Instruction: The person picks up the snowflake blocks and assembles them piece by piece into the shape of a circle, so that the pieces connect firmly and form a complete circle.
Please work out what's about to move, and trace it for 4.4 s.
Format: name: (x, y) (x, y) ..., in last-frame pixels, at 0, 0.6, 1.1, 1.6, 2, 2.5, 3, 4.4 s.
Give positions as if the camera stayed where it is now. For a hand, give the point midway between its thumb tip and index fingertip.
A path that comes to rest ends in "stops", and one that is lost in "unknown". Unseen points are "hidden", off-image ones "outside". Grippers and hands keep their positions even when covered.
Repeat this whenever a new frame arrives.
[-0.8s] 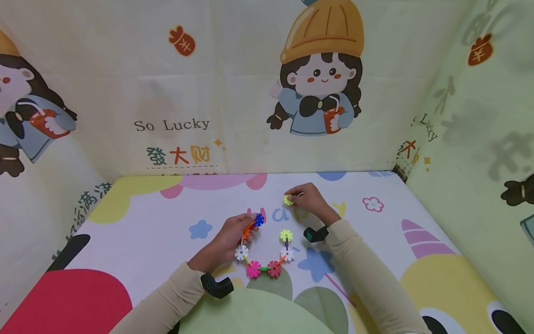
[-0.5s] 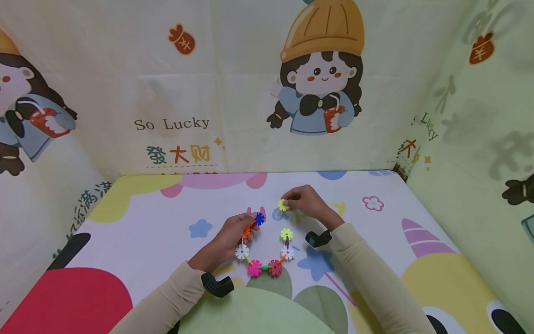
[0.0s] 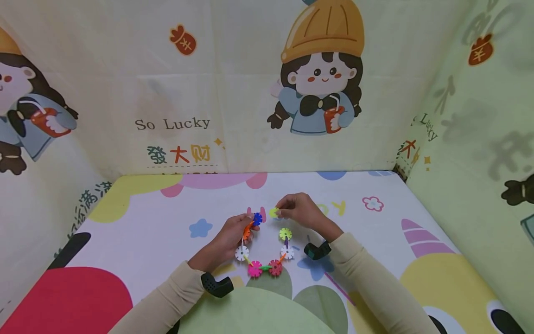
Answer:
yellow-green snowflake block: (275, 212) (268, 218) stops
right hand: (276, 214) (271, 221) (269, 225) (285, 221) (291, 233) (285, 224) (283, 224) (277, 220)

